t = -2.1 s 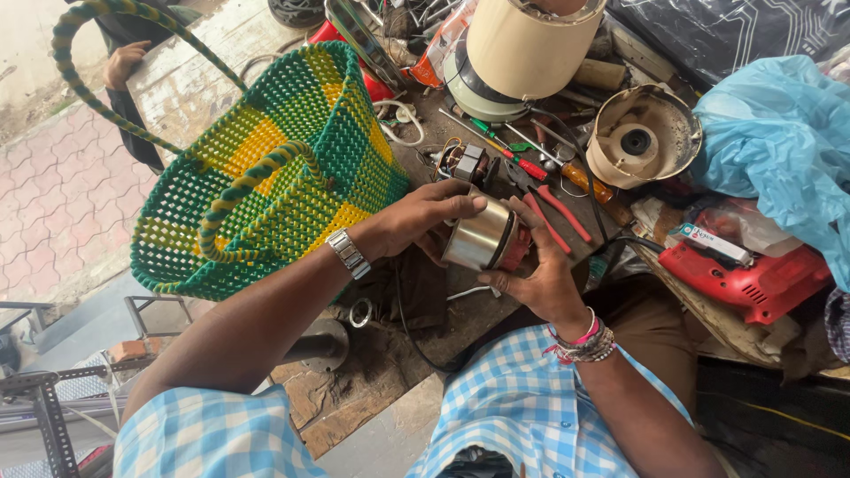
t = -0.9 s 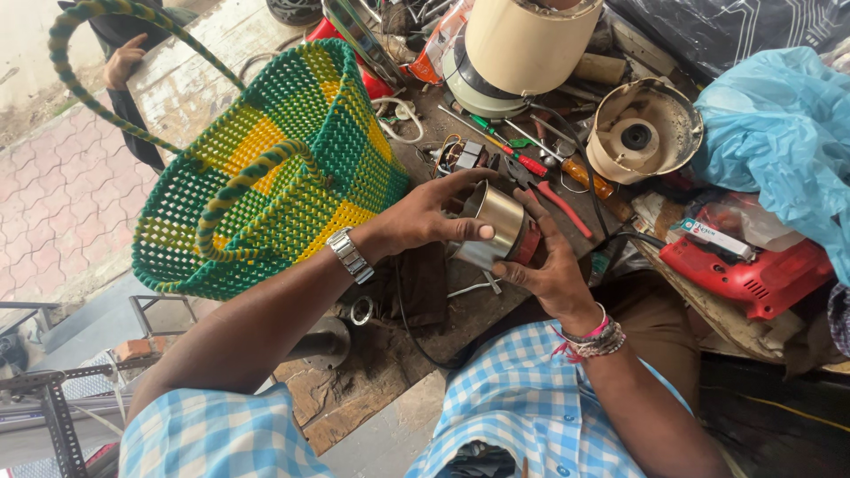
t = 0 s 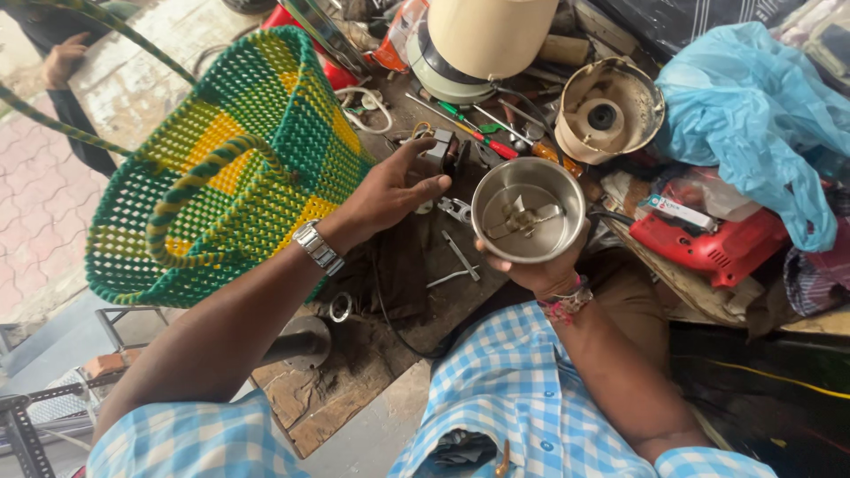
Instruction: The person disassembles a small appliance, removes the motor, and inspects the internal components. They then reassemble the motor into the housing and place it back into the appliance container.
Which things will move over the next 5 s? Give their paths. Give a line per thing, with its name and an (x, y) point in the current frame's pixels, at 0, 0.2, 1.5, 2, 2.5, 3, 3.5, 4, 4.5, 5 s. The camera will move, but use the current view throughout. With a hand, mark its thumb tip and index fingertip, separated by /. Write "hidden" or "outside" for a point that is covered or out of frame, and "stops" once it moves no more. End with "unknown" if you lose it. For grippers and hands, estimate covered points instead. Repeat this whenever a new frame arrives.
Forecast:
small steel grinder jar with red base: (529, 212) (528, 224) (476, 212) (474, 215) (470, 217) (435, 184) (453, 200) (486, 131) (475, 127) (466, 139)
left hand: (443, 181)/(435, 141) (442, 185)/(435, 144) (473, 256)/(470, 219) (472, 265)/(469, 217) (471, 264)/(456, 220) (402, 140)/(432, 158) (417, 147)/(456, 167) (433, 165)/(417, 111) (453, 196)/(449, 117) (442, 198)/(446, 118)
right hand: (587, 201)/(509, 179) (570, 201)/(496, 195) (513, 205)/(476, 207) (509, 206)/(470, 210) (504, 213)/(468, 214) (457, 262)/(492, 176) (445, 274)/(516, 168) (475, 192)/(523, 53) (474, 185)/(479, 37) (463, 197)/(459, 60)

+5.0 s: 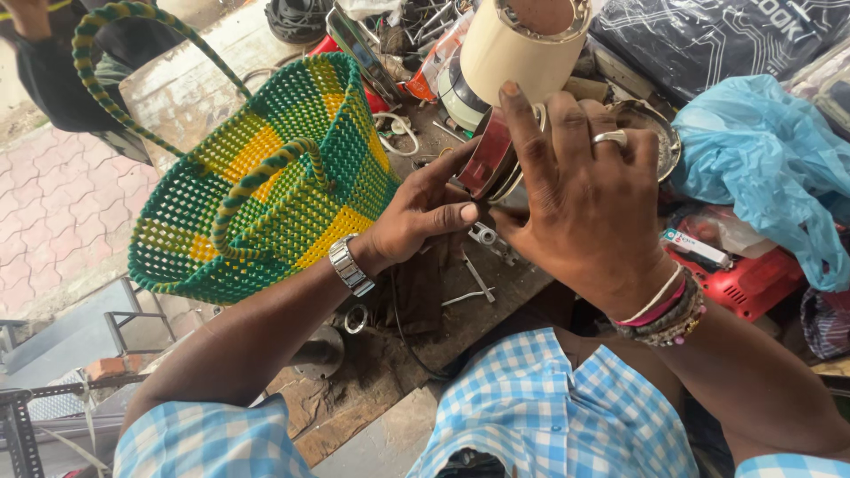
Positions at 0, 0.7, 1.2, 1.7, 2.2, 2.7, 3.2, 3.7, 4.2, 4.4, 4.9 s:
small steel grinder jar with red base: (502, 157) (504, 157) (713, 7) (707, 12) (702, 16) (695, 15) (631, 65) (504, 236) (472, 201) (464, 206) (504, 284)
left hand: (474, 210)/(480, 138) (481, 219)/(482, 134) (451, 324)/(467, 288) (452, 326)/(482, 289) (452, 326)/(478, 290) (451, 325)/(482, 292) (496, 259)/(492, 156) (492, 290)/(498, 165) (476, 249)/(461, 162) (471, 255)/(456, 177) (478, 328)/(497, 258)
right hand: (493, 211)/(510, 84) (503, 210)/(525, 66) (624, 131)/outside unknown

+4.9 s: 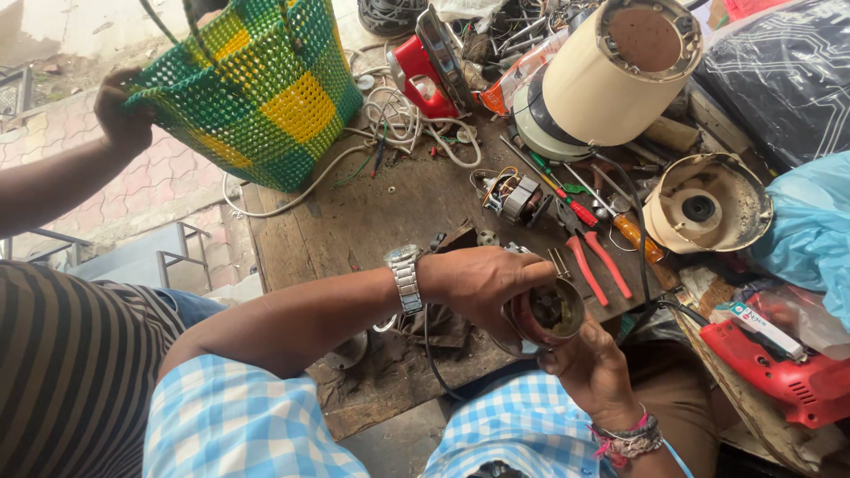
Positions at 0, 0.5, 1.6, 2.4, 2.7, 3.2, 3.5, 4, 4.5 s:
small steel grinder jar with red base: (545, 312) (526, 302) outside (78, 16) (73, 24) outside hidden hidden hidden
green and yellow woven basket: (252, 90) (252, 90) (252, 90) (252, 90) (252, 90) (252, 90) (255, 74) (263, 104) (279, 154)
left hand: (512, 351)/(547, 286) (504, 329)/(529, 280) outside outside outside/(36, 18) outside (236, 56)/(212, 62) (276, 84)/(259, 113) (274, 141)/(241, 112)
right hand: (590, 325)/(556, 296) (583, 304)/(554, 295) (460, 332)/(455, 322) (459, 339)/(459, 325) (459, 339)/(458, 325) (459, 341)/(460, 326) (461, 336)/(461, 324) (462, 339)/(460, 331) (460, 342)/(456, 333)

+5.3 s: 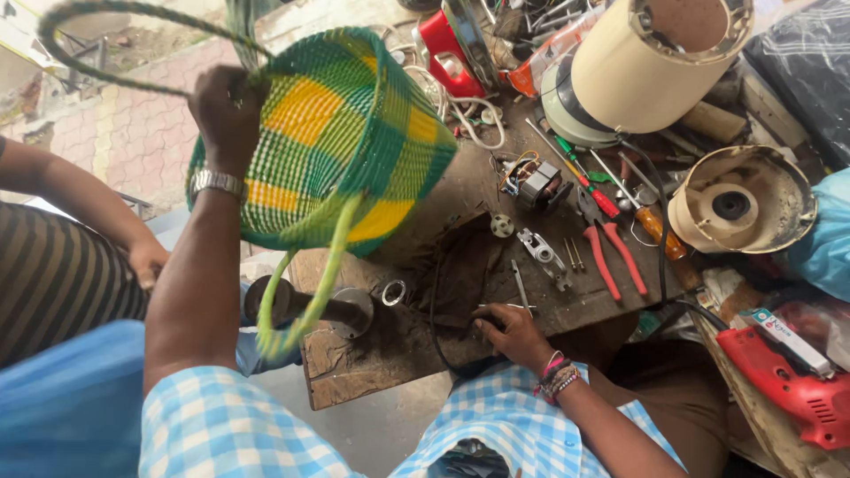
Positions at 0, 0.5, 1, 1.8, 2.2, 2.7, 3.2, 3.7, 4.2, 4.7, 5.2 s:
green and yellow woven basket: (325, 146) (337, 141) (353, 133) stops
small metal ring: (393, 292) (393, 292) (393, 292) (393, 292) (393, 292) (393, 292) (393, 292) (407, 312) (424, 335) (523, 339) (607, 343)
right hand: (477, 325)/(474, 316) (478, 322)/(473, 315) (477, 325)/(474, 314) (472, 328)/(470, 316) (470, 327)/(468, 315) (467, 324)/(465, 312) (465, 325)/(463, 314) (382, 318)/(375, 299) (431, 332)/(424, 318) (608, 374)/(594, 367) (601, 350)/(596, 342)

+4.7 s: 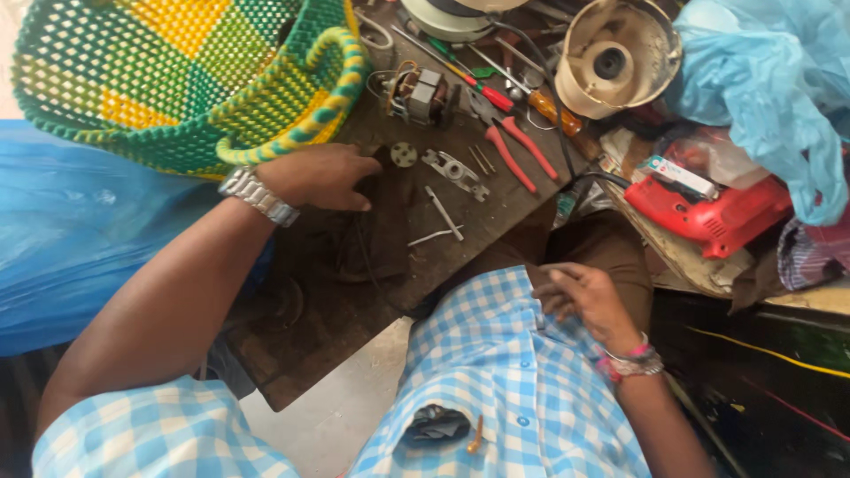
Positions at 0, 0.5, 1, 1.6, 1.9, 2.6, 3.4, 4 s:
clear blender jar with blue base: hidden hidden hidden hidden hidden (45, 276) (125, 289) (417, 253)
small metal ring: (480, 263) (564, 254) (564, 255) (568, 253) (563, 251) (558, 247) hidden hidden
left hand: (365, 209)/(376, 171) (377, 187)/(367, 180) (427, 172)/(403, 140) (422, 205)/(405, 175) (414, 233)/(401, 206) (410, 236)/(397, 210) (225, 233)/(286, 160) (400, 219)/(426, 203)
right hand: (558, 273)/(544, 270) (548, 254)/(542, 248) (546, 257)/(541, 251) (549, 257)/(544, 251) (546, 257)/(540, 251) stops

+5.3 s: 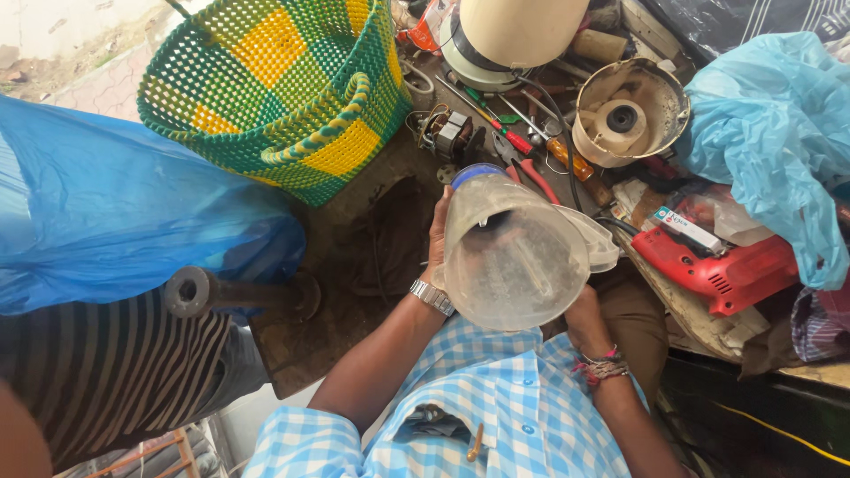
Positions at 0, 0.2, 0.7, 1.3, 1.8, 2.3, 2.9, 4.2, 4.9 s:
clear blender jar with blue base: (511, 248) (514, 252) (520, 258) (513, 264) (496, 230) (534, 222) (527, 225) stops
left hand: (443, 189)/(485, 190) (445, 191)/(489, 192) (447, 194)/(495, 195) (445, 196)/(486, 197) (510, 253)/(455, 185) (552, 251)/(479, 163) (544, 252)/(472, 164) (541, 248)/(475, 159) (542, 252)/(478, 159)
right hand: (554, 285)/(549, 278) (551, 287)/(553, 267) (557, 291)/(556, 275) (556, 291)/(557, 270) (549, 289)/(543, 284) (562, 251)/(586, 188) (532, 240)/(550, 192) (529, 239)/(552, 186) (533, 246)/(560, 207)

